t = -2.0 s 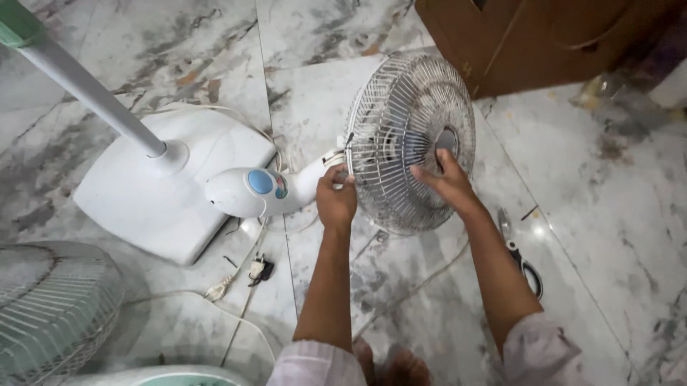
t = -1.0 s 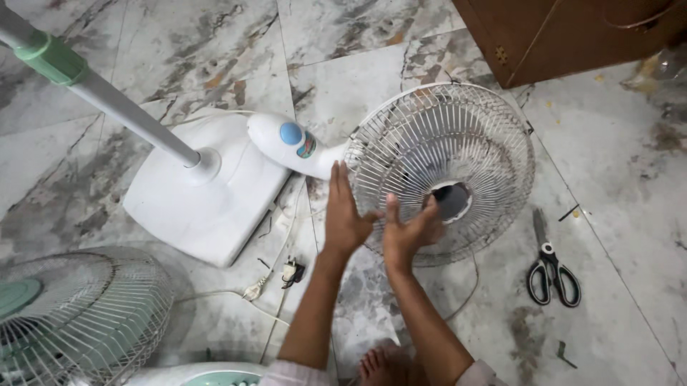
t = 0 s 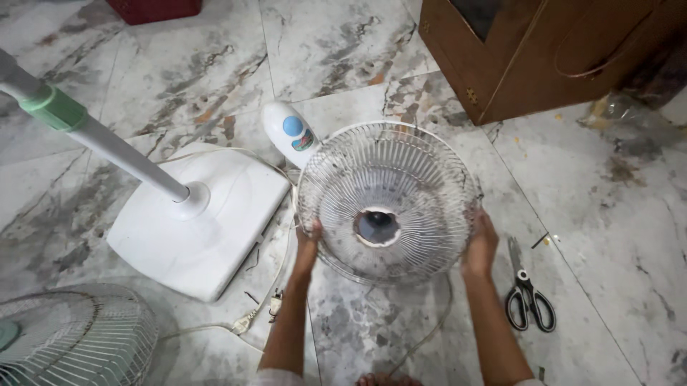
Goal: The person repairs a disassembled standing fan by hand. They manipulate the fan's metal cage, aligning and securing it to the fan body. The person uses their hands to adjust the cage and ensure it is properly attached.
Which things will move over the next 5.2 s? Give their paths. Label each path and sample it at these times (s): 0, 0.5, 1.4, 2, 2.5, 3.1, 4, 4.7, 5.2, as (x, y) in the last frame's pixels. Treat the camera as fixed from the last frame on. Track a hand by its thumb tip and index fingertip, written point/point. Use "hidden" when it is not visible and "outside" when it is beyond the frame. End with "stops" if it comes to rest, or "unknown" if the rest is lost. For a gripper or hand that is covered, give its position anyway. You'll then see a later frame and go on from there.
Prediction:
white fan head with round wire cage and blue dial: (384, 199) (355, 201) (349, 207) (346, 208) (343, 208) (345, 210) (340, 207) (343, 198) (343, 199)
left hand: (317, 221)/(302, 211) (401, 229)/(373, 184) (446, 217)/(442, 207) (446, 226)/(437, 207) (442, 227)/(438, 210) (441, 230)/(440, 213) (438, 225)/(435, 213) (432, 218)/(435, 205) (433, 218)/(432, 204)
right hand: (476, 212)/(467, 204) (450, 221)/(450, 215) (445, 224)/(443, 224) (442, 232)/(439, 230) (447, 228)/(443, 217) stops

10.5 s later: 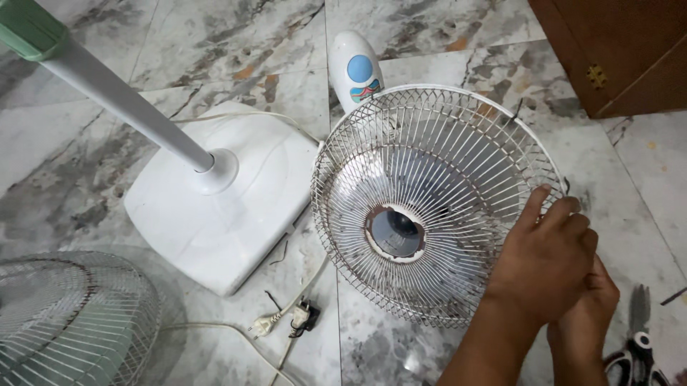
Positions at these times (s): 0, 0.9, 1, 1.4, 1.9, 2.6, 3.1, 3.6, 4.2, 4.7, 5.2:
white fan head with round wire cage and blue dial: (432, 202) (447, 198) (446, 201) (441, 196) (431, 195) (433, 193) (427, 188) (425, 187) (424, 184) (419, 182) (428, 185)
left hand: (582, 262)/(579, 243) (520, 168)/(524, 128) (522, 156)/(517, 116) (522, 125)/(512, 106) (518, 115)/(511, 108) (519, 115)/(509, 111) (515, 115)/(504, 110) (509, 125)/(499, 110) (511, 128)/(500, 112) (514, 125)/(505, 110) (527, 123)/(519, 107)
right hand: (562, 258)/(562, 239) (560, 204)/(583, 175) (552, 166)/(570, 134) (529, 108)/(535, 96) (533, 106)/(530, 114) (535, 107)/(533, 110) (535, 104)/(533, 110) (529, 105)/(529, 109) (530, 104)/(533, 104) (532, 104)/(530, 110) (545, 103)/(544, 112)

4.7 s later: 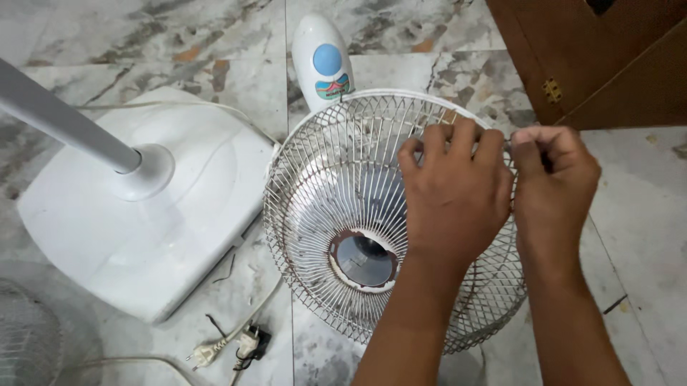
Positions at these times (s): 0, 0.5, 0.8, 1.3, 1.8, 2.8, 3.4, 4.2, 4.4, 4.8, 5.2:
white fan head with round wire cage and blue dial: (393, 217) (404, 222) (403, 225) (415, 226) (409, 224) (400, 217) (399, 217) (403, 222) (403, 223) (395, 218) (393, 219)
left hand: (503, 162)/(493, 143) (519, 161)/(511, 142) (525, 169)/(516, 144) (526, 171)/(514, 145) (524, 177)/(513, 147) (517, 170)/(505, 150) (519, 171)/(509, 146) (519, 176)/(509, 148) (519, 177)/(508, 150) (515, 173)/(504, 148) (513, 172)/(501, 149)
right hand: (518, 135)/(516, 141) (532, 134)/(529, 144) (536, 134)/(532, 142) (538, 137)/(536, 141) (542, 138)/(539, 142) (535, 134)/(532, 140) (538, 132)/(535, 138) (543, 134)/(541, 138) (543, 135)/(540, 139) (536, 131)/(532, 139) (535, 132)/(531, 140)

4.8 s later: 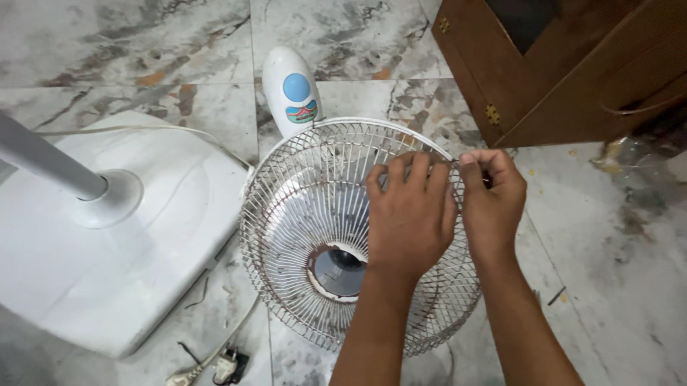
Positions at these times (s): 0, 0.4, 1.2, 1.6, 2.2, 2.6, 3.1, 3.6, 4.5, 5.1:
white fan head with round wire cage and blue dial: (359, 232) (357, 232) (356, 234) (355, 234) (357, 231) (377, 234) (382, 234) (374, 233) stops
right hand: (465, 156)/(463, 162) (465, 157)/(463, 163) (462, 158)/(461, 161) (464, 154)/(461, 159) (462, 157)/(460, 160) (471, 174)/(471, 174) (475, 179)/(473, 175) (471, 178)/(470, 179) (467, 174)/(466, 176) (467, 172)/(465, 175)

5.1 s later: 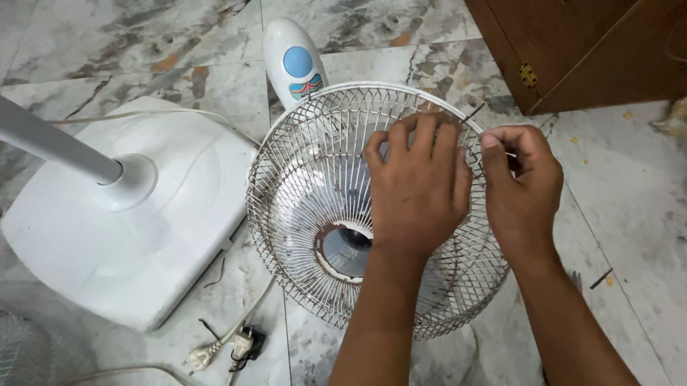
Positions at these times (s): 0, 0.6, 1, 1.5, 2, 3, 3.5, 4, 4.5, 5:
white fan head with round wire cage and blue dial: (376, 206) (375, 205) (374, 205) (368, 205) (379, 208) (375, 204) (375, 202) (379, 200) (379, 208) (427, 174)
left hand: (464, 154)/(452, 130) (461, 154)/(451, 131) (462, 154)/(452, 131) (460, 151)/(448, 129) (471, 125)/(457, 119) (463, 113)/(450, 108) (462, 115)/(449, 112) (405, 112)/(383, 85) (314, 180)/(262, 133) (378, 170)/(300, 142)
right hand: (487, 138)/(485, 141) (486, 139)/(486, 138) (480, 134)/(502, 96) (475, 126)/(471, 125) (480, 132)/(468, 100) (485, 119)/(468, 126) (471, 117)/(470, 138) (469, 122)/(470, 125) (477, 117)/(488, 111) (410, 210)/(418, 147)

